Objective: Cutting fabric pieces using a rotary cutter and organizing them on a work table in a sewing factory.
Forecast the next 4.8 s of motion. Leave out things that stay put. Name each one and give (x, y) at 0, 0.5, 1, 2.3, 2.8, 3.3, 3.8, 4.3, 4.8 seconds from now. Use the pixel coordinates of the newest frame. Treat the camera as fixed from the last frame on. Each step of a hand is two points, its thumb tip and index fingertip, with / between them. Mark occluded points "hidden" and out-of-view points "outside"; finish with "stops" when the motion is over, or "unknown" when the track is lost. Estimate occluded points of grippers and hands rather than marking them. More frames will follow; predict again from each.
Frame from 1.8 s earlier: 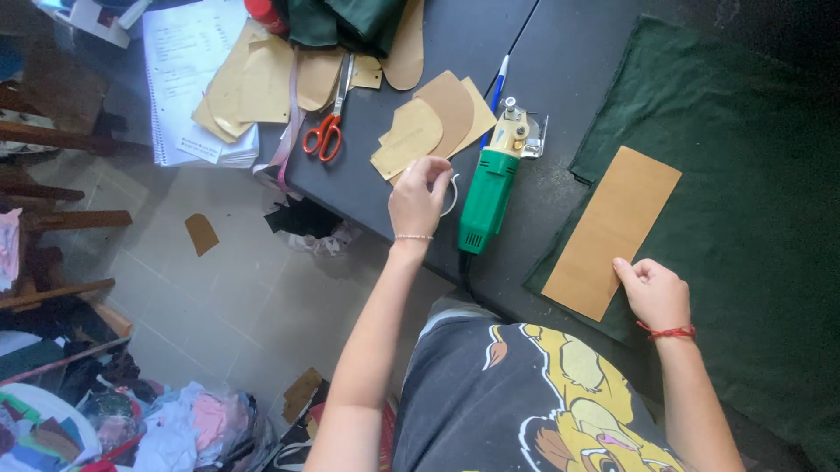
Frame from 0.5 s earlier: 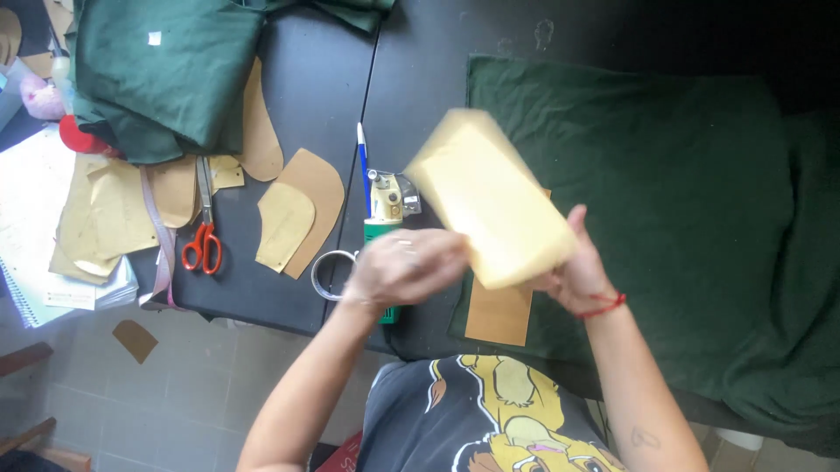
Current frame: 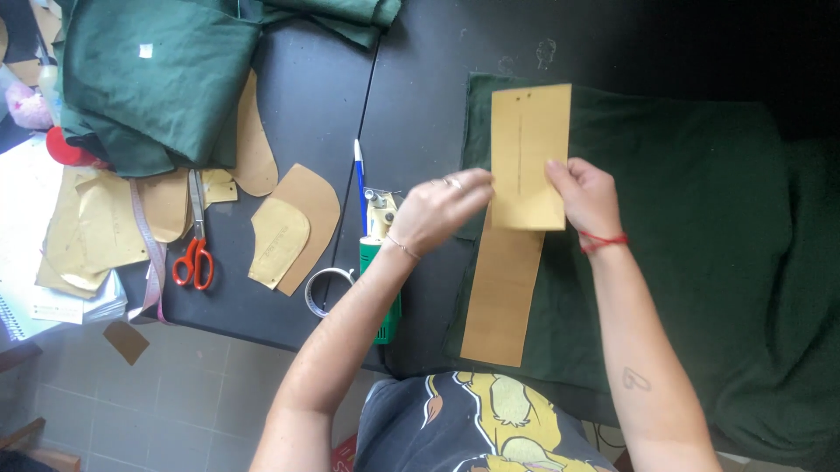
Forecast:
yellow rectangular pattern card with two holes: (530, 157) (509, 133) (505, 135) (505, 143) stops
left hand: (479, 191)/(486, 194) (446, 226)/(457, 223) (506, 176)/(507, 152) (460, 311)/(468, 301) (465, 341)/(472, 313) (473, 345)/(483, 315) (469, 343)/(475, 314) stops
right hand: (551, 163)/(549, 177) (521, 144)/(534, 152) (521, 147)/(527, 153) (547, 310)/(547, 303) (540, 329)/(535, 317) (550, 336)/(545, 324) (543, 336)/(538, 323) stops

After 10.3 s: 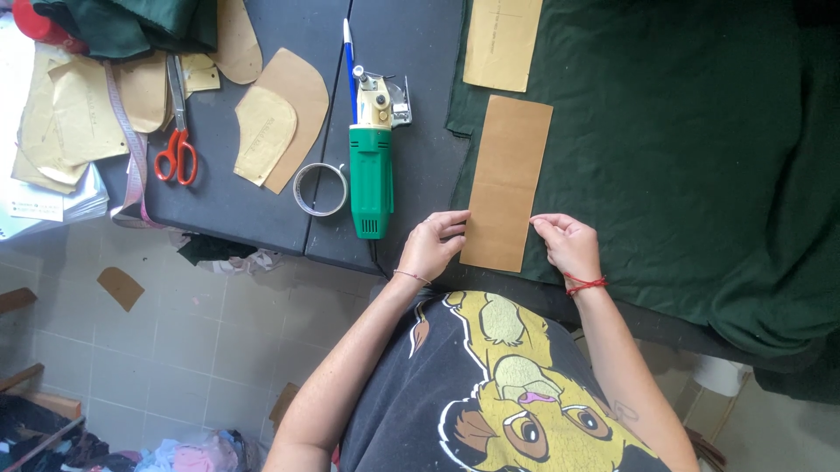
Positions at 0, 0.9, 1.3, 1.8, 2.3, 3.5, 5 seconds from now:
long brown rectangular pattern card: (507, 184) (509, 182) (506, 182) (567, 186) (590, 177) (505, 41) (521, 52)
left hand: (461, 240)/(469, 212) (463, 248)/(454, 235) (456, 238)/(456, 222) (486, 248)/(494, 217) (465, 126)/(462, 102) (454, 42)/(467, 28) (525, 57)/(542, 23)
right hand: (537, 221)/(533, 216) (522, 232)/(533, 219) (526, 232)/(535, 220) (583, 222)/(591, 222) (581, 171)/(605, 163) (524, 39)/(529, 48) (547, 49)/(545, 62)

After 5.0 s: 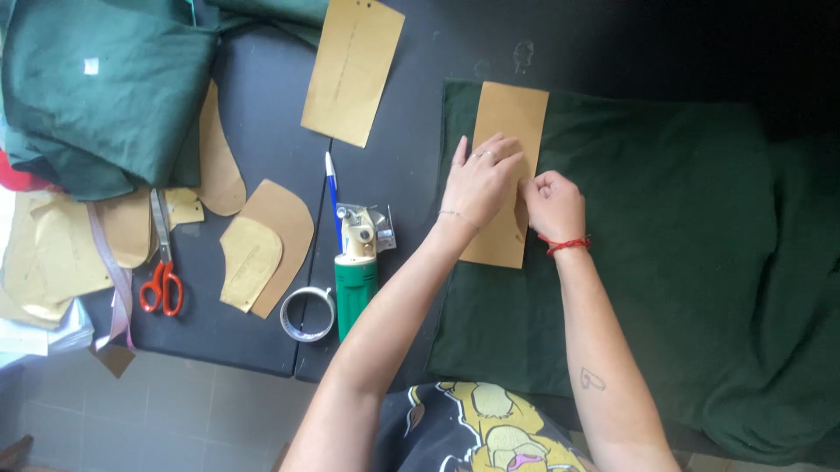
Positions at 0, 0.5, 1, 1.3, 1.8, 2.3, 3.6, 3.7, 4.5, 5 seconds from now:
left hand: (507, 181)/(521, 154) (515, 169)/(535, 124) (516, 170)/(539, 130) (528, 177)/(542, 129) (502, 242)/(504, 209) (483, 297)/(482, 259) (449, 330)/(457, 335) (450, 335)/(458, 338) (461, 336)/(468, 335) (482, 335)/(492, 328)
right hand: (528, 180)/(527, 189) (524, 175)/(530, 191) (524, 190)/(541, 183) (551, 224)/(550, 216) (523, 240)/(522, 237) (519, 245)/(518, 244) (528, 241)/(525, 240) stops

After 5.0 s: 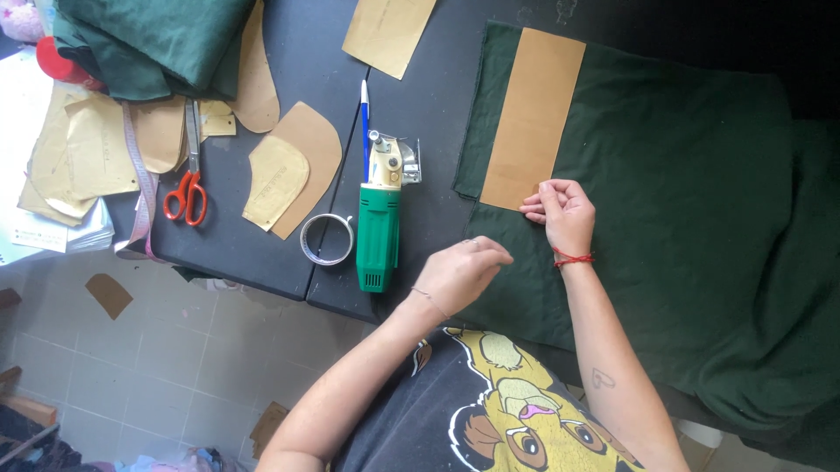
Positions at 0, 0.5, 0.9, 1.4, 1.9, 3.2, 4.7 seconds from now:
long brown rectangular pattern card: (533, 121) (529, 119) (532, 120) (622, 153) (646, 163) stops
yellow rectangular pattern card with two holes: (391, 21) (391, 21) (391, 21) (479, 35) (524, 92) (517, 98) (515, 90)
left hand: (495, 266)/(506, 260) (530, 230)/(538, 214) (425, 76)/(424, 59) (452, 44)/(457, 35) (496, 116)/(497, 102) (509, 132)/(541, 74) (534, 106)/(536, 93)
right hand: (551, 182)/(549, 181) (507, 172)/(501, 164) (542, 147)/(547, 143) (635, 159)/(639, 158) (537, 123)/(538, 121) (549, 111)/(550, 108) (572, 34)/(580, 21)

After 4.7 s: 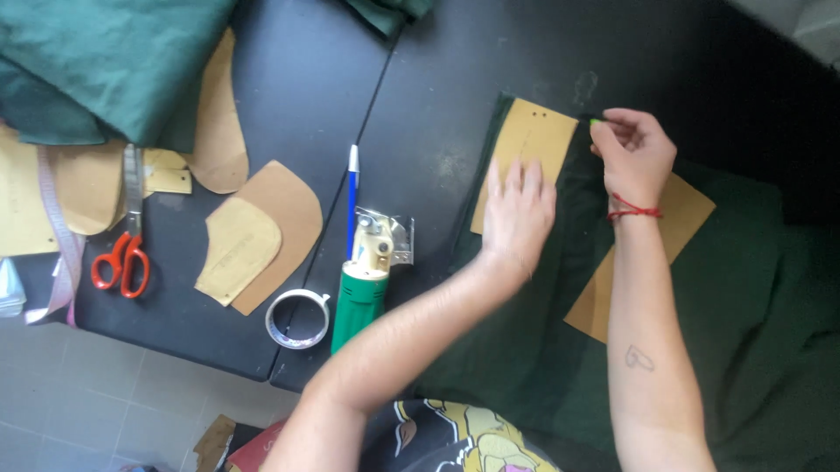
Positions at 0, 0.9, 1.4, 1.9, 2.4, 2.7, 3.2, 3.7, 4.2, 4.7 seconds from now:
yellow rectangular pattern card with two holes: (524, 170) (530, 177) (531, 179) (582, 192) (602, 202) (598, 201) stops
left hand: (544, 197)/(547, 180) (524, 200)/(565, 139) (510, 207)/(568, 142) (518, 191)/(561, 149) (551, 181)/(586, 166) (571, 191)/(598, 174) (581, 221)/(620, 170) (587, 254)/(621, 190) (577, 261)/(620, 184) (582, 247)/(616, 176)
right hand: (592, 123)/(602, 110) (542, 247)/(546, 253) (556, 247)/(555, 239) (579, 230)/(584, 223) (605, 240)/(609, 233) (605, 240)/(608, 233) (651, 206)/(651, 201) (660, 150)/(659, 144) (641, 166)/(643, 158) (637, 165)/(638, 157)

